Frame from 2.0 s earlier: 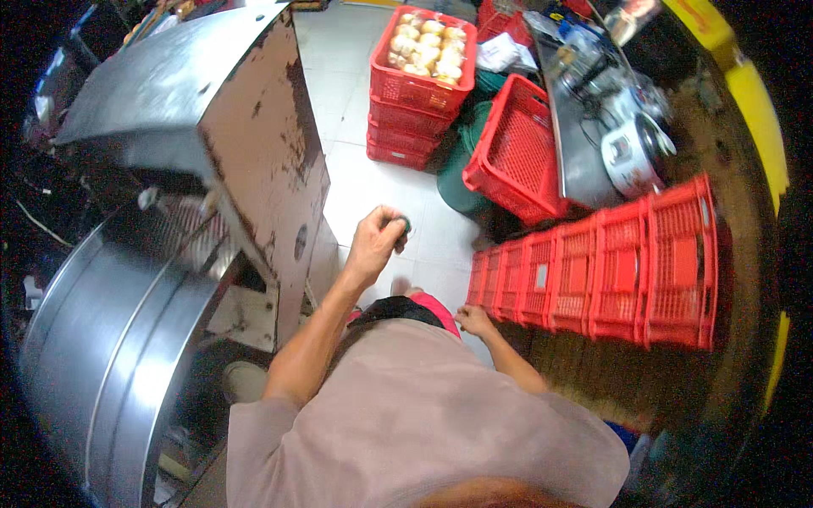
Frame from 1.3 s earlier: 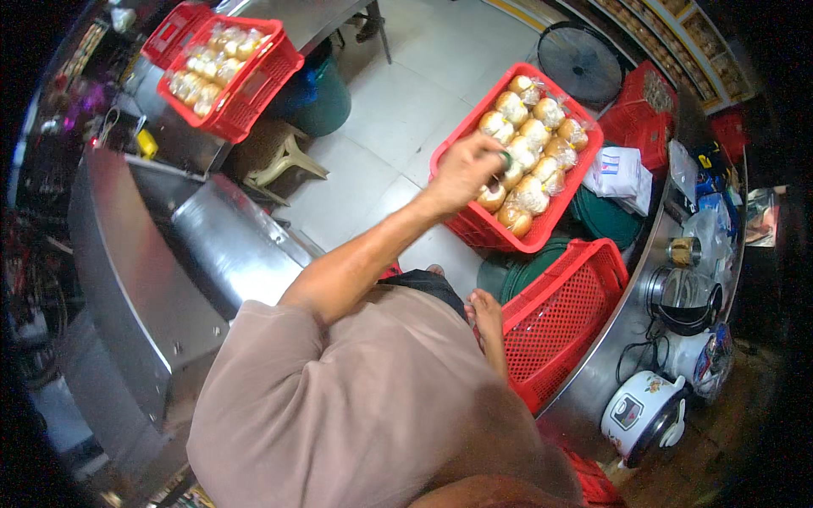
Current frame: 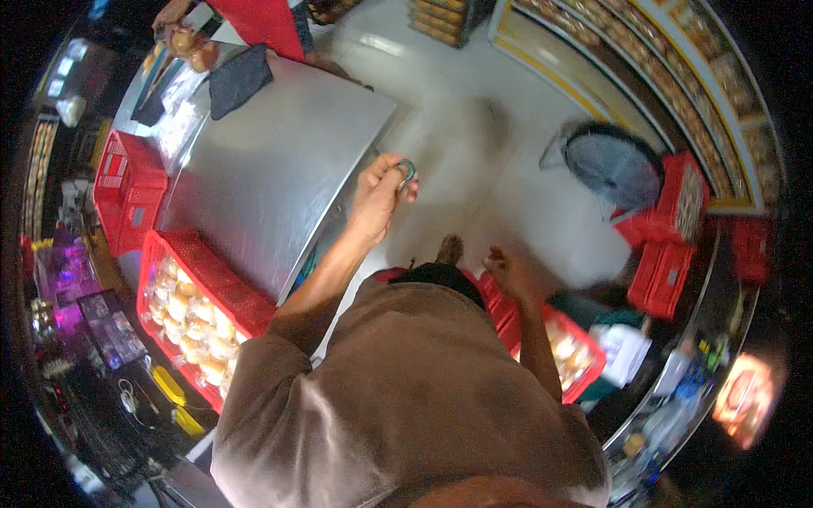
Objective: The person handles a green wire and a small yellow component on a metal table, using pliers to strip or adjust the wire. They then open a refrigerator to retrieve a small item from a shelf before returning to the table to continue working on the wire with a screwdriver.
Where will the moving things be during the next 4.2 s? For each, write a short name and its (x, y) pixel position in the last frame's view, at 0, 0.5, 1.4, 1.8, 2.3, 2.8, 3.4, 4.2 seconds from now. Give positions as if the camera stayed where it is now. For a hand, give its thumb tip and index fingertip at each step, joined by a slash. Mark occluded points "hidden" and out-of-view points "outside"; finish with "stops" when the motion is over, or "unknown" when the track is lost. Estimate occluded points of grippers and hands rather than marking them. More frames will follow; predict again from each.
green and black push-button switch: (405, 171) (392, 62) outside outside (203, 1) (176, 10) (153, 30) (123, 71)
left hand: (402, 169)/(407, 166) (391, 59)/(395, 61) outside outside outside/(203, 1) (175, 9)/(176, 10) (152, 30)/(153, 30) (121, 73)/(122, 73)
right hand: (484, 258)/(488, 248) (471, 105)/(472, 101) outside outside (247, 9)/(248, 10) (227, 10)/(228, 12) (167, 34)/(166, 38) (131, 92)/(133, 95)

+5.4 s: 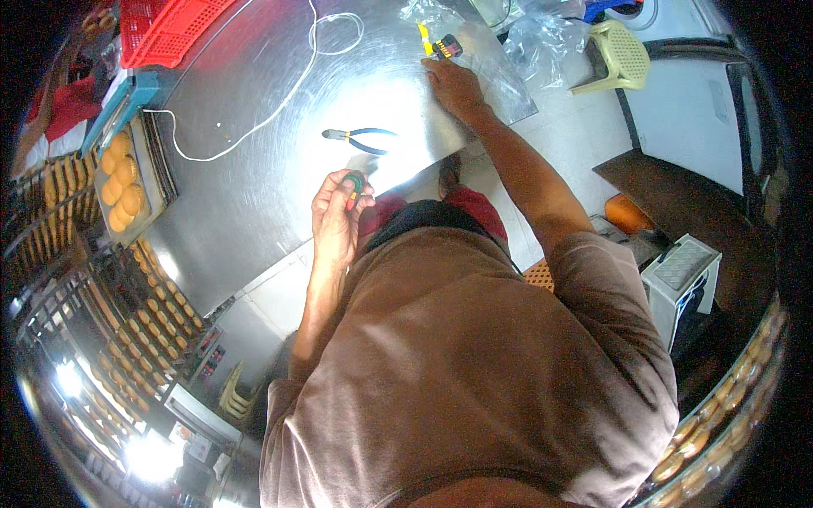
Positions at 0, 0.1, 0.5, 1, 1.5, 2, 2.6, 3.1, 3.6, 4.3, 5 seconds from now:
green and black push-button switch: (353, 185) (354, 174) (341, 145) (353, 125) (341, 117) (344, 29) (346, 20) (348, 20) (364, 24) (347, 52) (360, 42)
short thin wire: hidden hidden hidden hidden hidden hidden hidden hidden (380, 10) (393, 25) (380, 46)
left hand: (349, 179)/(355, 175) (349, 169)/(357, 165) (335, 139)/(347, 134) (346, 122)/(358, 118) (336, 112)/(347, 107) (347, 28)/(357, 34) (352, 17)/(359, 16) (359, 21)/(358, 20) (373, 21)/(373, 13) (373, 37)/(372, 29) (367, 47)/(362, 33)
right hand: (431, 72)/(425, 62) (429, 71)/(423, 64) (438, 80)/(439, 80) (442, 80)/(440, 77) (439, 79)/(439, 77) (371, 15)/(367, 17) (384, 12)/outside (379, 3)/outside (399, 14)/outside (406, 20)/(402, 35) (388, 48)/(383, 47)

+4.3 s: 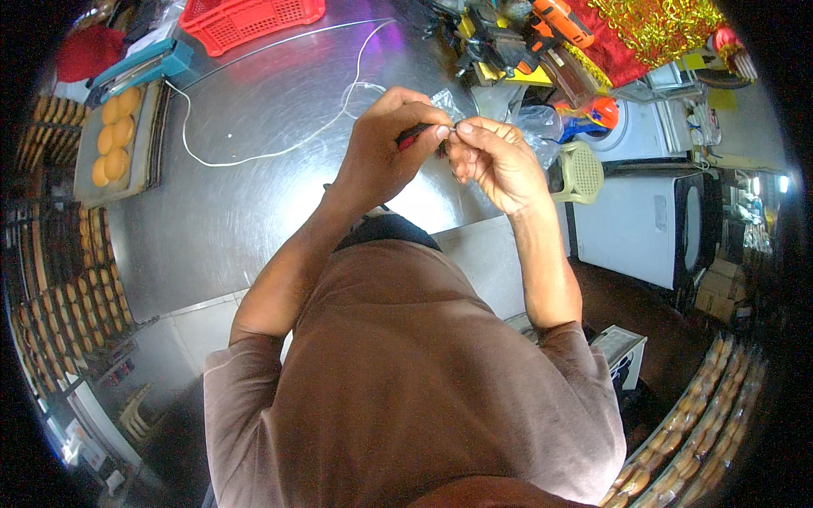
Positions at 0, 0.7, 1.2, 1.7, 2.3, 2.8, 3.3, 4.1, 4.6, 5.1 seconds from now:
green and black push-button switch: (417, 133) (419, 127) (425, 134) (431, 138) (428, 146) (426, 151) (417, 150) (407, 148) (408, 150) (402, 153)
short thin wire: (453, 127) (435, 137) (442, 142) (450, 146) (451, 144) (448, 148) (439, 150) (431, 149) (431, 150) (425, 156)
left hand: (440, 131)/(441, 125) (423, 134)/(422, 121) (430, 137)/(428, 122) (440, 143)/(439, 127) (441, 150)/(443, 139) (438, 156)/(443, 146) (428, 154)/(431, 143) (420, 153)/(420, 141) (419, 154)/(422, 141) (414, 163)/(419, 155)
right hand: (464, 127)/(455, 137) (440, 141)/(436, 139) (449, 150)/(447, 142) (455, 155)/(456, 153) (452, 156)/(457, 150) (450, 162)/(453, 152) (443, 160)/(443, 149) (435, 156)/(434, 147) (437, 159)/(435, 150) (429, 166)/(429, 157)

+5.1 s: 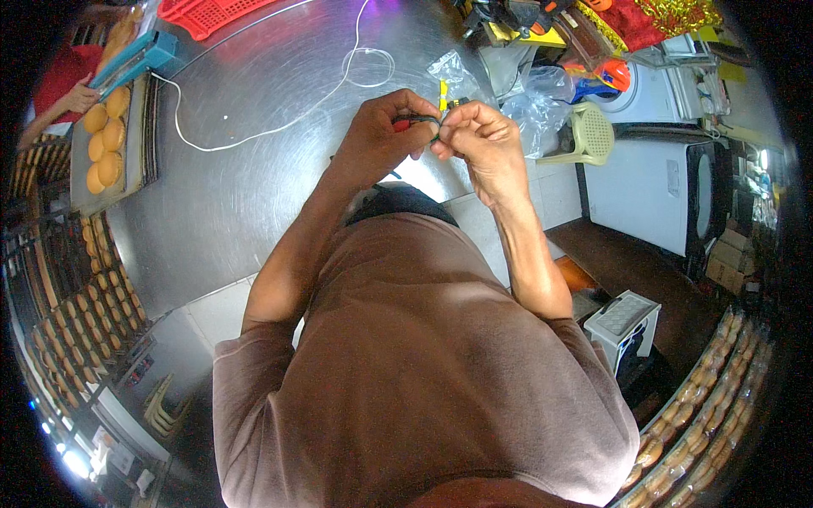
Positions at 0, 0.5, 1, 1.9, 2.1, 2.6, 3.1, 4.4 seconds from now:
green and black push-button switch: (415, 121) (410, 125) (408, 131) (402, 133) (401, 132) (398, 132) (402, 149) (357, 133)
short thin wire: (441, 122) (437, 127) (434, 134) (430, 143) (426, 141) (419, 134) (410, 135) (432, 146)
left hand: (429, 130)/(433, 121) (426, 134)/(431, 125) (424, 139)/(428, 130) (416, 140)/(418, 131) (416, 137)/(417, 129) (410, 136)/(411, 130) (406, 135)/(407, 131) (424, 147)/(429, 141)
right hand: (445, 132)/(445, 124) (440, 136)/(443, 129) (439, 139)/(440, 133) (441, 142)/(436, 136) (435, 141)/(432, 134) (425, 147)/(424, 135) (418, 144)/(416, 139) (438, 149)/(436, 150)

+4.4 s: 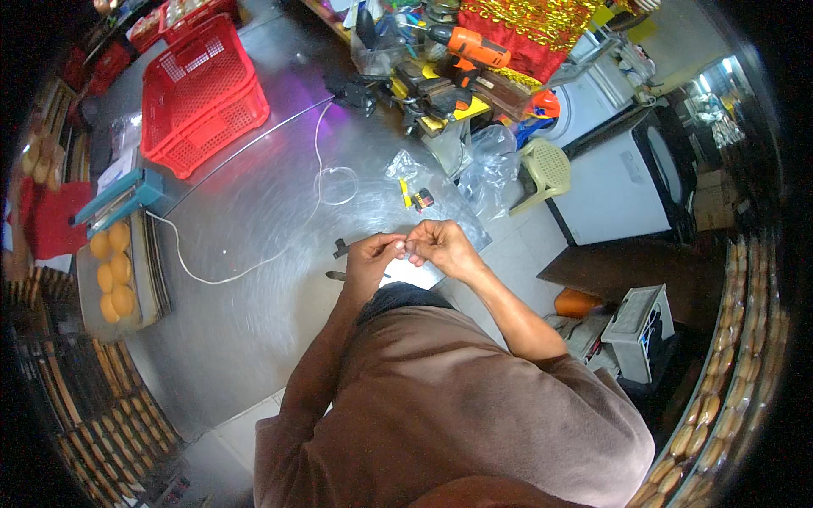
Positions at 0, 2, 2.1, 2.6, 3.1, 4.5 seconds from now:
short thin wire: (405, 243) (420, 224) (421, 226) (426, 238) (468, 249) (449, 444)
left hand: (400, 245)/(403, 239) (419, 233)/(419, 221) (420, 237)/(422, 224) (420, 243)/(424, 235) (464, 254)/(466, 250) (422, 426)/(415, 427)
right hand: (411, 244)/(409, 246) (428, 222)/(421, 226) (429, 224)/(421, 229) (436, 239)/(429, 245) (475, 251)/(471, 262) (437, 436)/(435, 428)

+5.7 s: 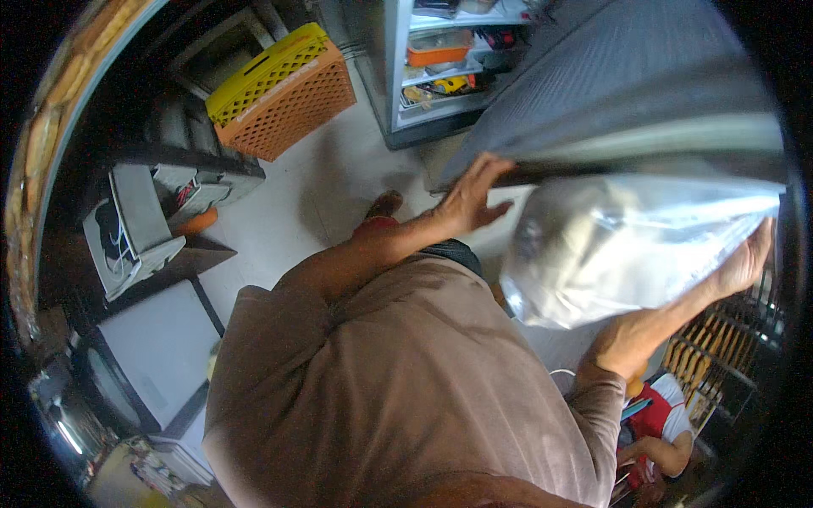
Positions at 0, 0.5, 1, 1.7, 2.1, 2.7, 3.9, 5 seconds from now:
refrigerator door: (629, 102) (643, 179) (658, 182) stops
left hand: (504, 201)/(509, 168) (439, 222)/(440, 206) (394, 215)/(387, 210) (507, 212)/(513, 211) (487, 225)/(490, 219) (515, 229)/(522, 219) (425, 207)/(424, 204) (435, 155)/(440, 145)
right hand: (756, 221)/(761, 204) (744, 257)/(744, 248) unknown

